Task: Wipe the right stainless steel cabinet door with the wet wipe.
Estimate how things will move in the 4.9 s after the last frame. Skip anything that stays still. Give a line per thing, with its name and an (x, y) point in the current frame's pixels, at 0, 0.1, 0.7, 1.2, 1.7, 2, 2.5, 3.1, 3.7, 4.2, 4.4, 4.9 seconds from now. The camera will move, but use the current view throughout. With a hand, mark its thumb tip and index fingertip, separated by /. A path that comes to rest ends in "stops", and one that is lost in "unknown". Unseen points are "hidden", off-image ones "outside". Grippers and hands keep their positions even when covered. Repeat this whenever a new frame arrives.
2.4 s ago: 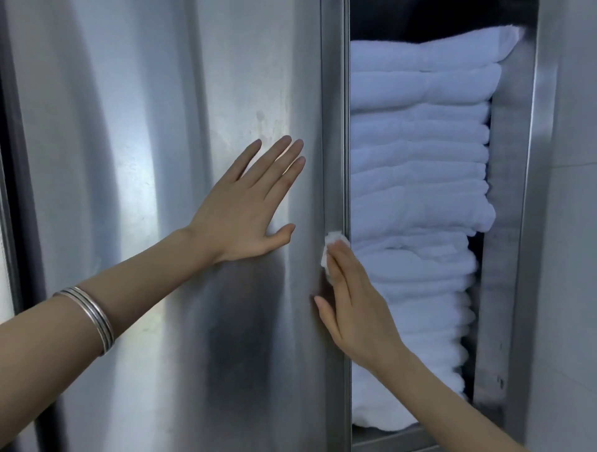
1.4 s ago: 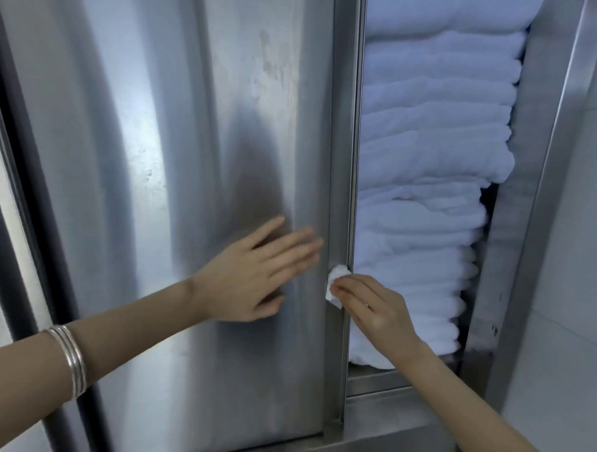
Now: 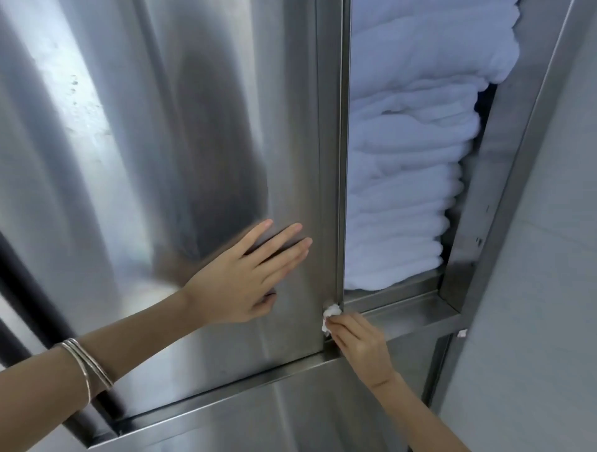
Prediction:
white wet wipe: (331, 318) (331, 339) (372, 368) (414, 360) (441, 352) (447, 345) (419, 364) outside hidden outside outside outside
stainless steel sliding door: (182, 191) (183, 193) (225, 184) (273, 184) (297, 180) (295, 184) (272, 213) (272, 213) (272, 213) (272, 213) (272, 213) hidden
left hand: (276, 283)/(301, 239) (276, 285)/(303, 240) (329, 272)/(356, 228) (392, 257)/(418, 214) (425, 249)/(450, 207) (425, 249)/(448, 207) (390, 318)/(383, 307) outside unknown
right hand: (332, 320)/(330, 322) (328, 342)/(328, 347) (376, 382)/(376, 374) (420, 374)/(417, 363) (445, 365)/(444, 353) (451, 358)/(449, 348) (428, 382)/(426, 369) outside unknown

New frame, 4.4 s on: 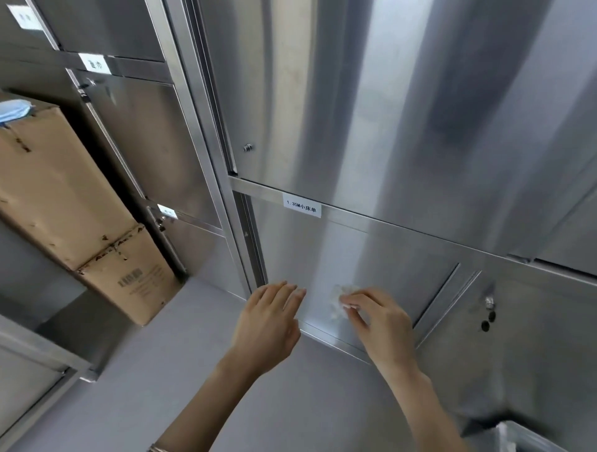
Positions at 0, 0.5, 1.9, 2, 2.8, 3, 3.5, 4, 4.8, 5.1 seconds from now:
white wet wipe: (344, 302) (277, 255) (249, 199) (250, 201) (249, 199) (247, 205) (249, 200) (246, 190) (251, 214) (254, 222)
left hand: (294, 323)/(300, 299) (229, 269)/(243, 253) (241, 214)/(231, 194) (240, 215)/(230, 194) (239, 214)/(230, 194) (240, 213)/(230, 194) (240, 214)/(230, 194) (240, 214)/(230, 194) (241, 227)/(235, 210) (242, 235)/(236, 220)
right hand: (351, 310)/(345, 303) (285, 262)/(278, 258) (248, 206)/(250, 198) (249, 212)/(250, 201) (251, 200)/(250, 193) (244, 214)/(247, 199) (252, 205)/(250, 202) (244, 199)/(246, 185) (249, 226)/(253, 213) (251, 235)/(256, 223)

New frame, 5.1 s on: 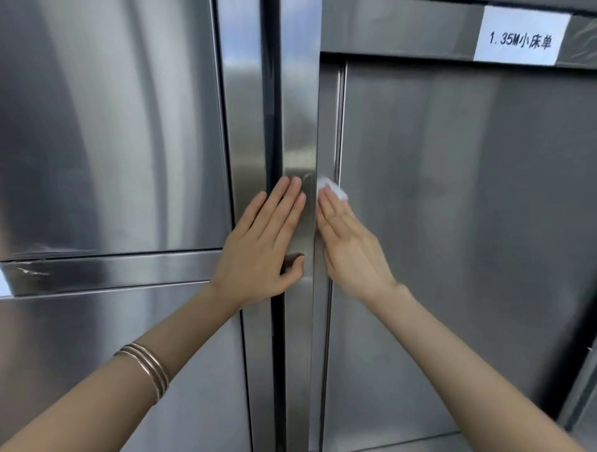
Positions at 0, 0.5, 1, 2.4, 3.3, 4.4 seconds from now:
white wet wipe: (330, 192) (328, 230) (327, 273) (321, 397) (319, 413) outside
left hand: (299, 243)/(297, 186) (299, 243)/(296, 185) (301, 290)/(298, 244) (309, 391)/(299, 352) (292, 447)/(295, 408) (290, 446)/(293, 407)
right hand: (335, 224)/(322, 202) (337, 266)/(321, 240) (327, 304)/(319, 274) (323, 427)/(313, 403) (319, 439)/(313, 413) outside

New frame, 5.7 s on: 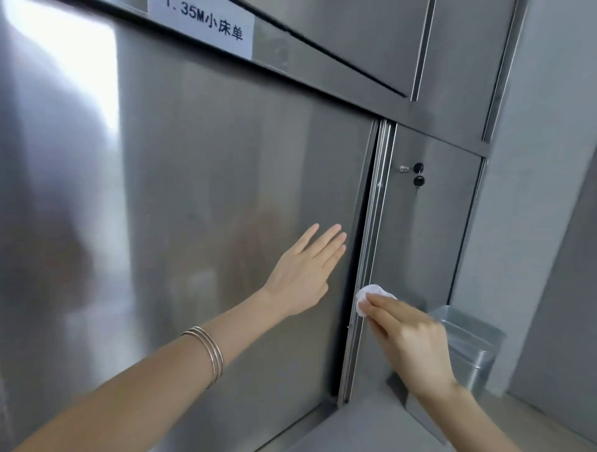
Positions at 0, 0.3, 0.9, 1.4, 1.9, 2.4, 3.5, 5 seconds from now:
white wet wipe: (371, 299) (414, 244) (398, 134) (394, 134) (394, 146) (392, 144) (396, 131) (373, 217)
left hand: (316, 277)/(334, 242) (346, 247)/(357, 217) (359, 178)/(364, 145) (355, 180)/(364, 145) (357, 176)/(358, 136) (356, 176)/(357, 136) (356, 177)/(357, 137) (344, 266)/(351, 234)
right hand: (380, 317)/(365, 314) (421, 258)/(411, 254) (401, 138)/(394, 131) (388, 146)/(386, 130) (395, 153)/(390, 138) (383, 155)/(383, 137) (383, 144)/(385, 125) (371, 225)/(372, 214)

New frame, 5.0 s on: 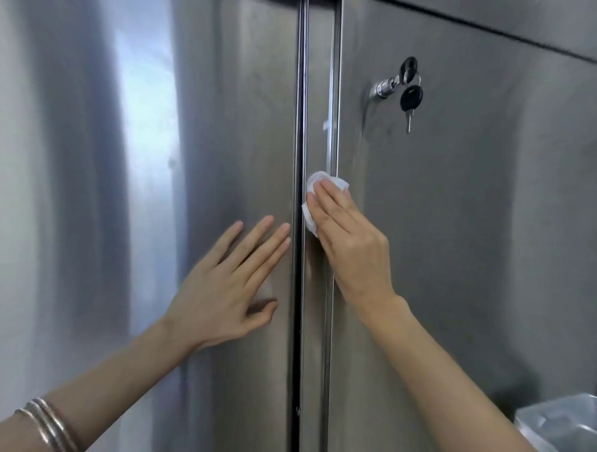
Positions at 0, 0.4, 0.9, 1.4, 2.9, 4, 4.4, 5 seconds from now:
white wet wipe: (322, 197) (319, 328) (318, 407) (315, 418) (314, 401) outside outside outside
left hand: (273, 293)/(281, 232) (273, 352)/(273, 283) (285, 381)/(291, 323) (278, 402)/(291, 345) (257, 418)/(283, 365) (249, 440)/(284, 390) outside (384, 413)/(407, 389)
right hand: (324, 213)/(316, 189) (312, 354)/(312, 323) (321, 427)/(311, 405) (315, 428)/(312, 410) (299, 433)/(311, 399) outside outside outside

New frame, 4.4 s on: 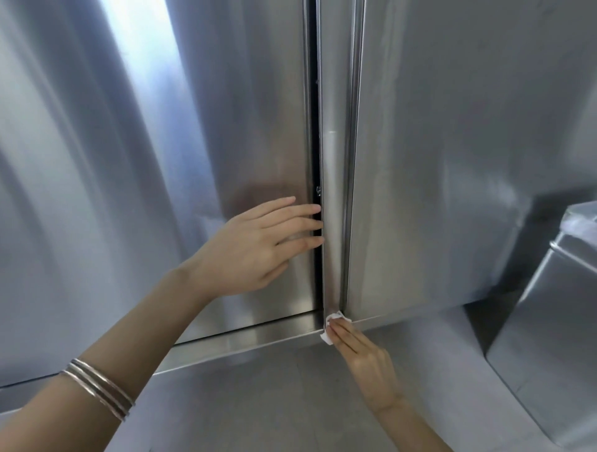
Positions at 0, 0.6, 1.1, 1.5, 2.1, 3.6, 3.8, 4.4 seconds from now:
white wet wipe: (335, 326) (541, 234) hidden hidden hidden hidden hidden outside
stainless steel sliding door with keyed lock: (457, 154) (457, 154) (457, 154) (457, 154) (494, 105) (372, 106) (361, 100) (350, 115)
left hand: (288, 242)/(314, 234) (423, 179)/(453, 162) outside unknown
right hand: (349, 347)/(323, 328) (549, 250)/(518, 237) unknown

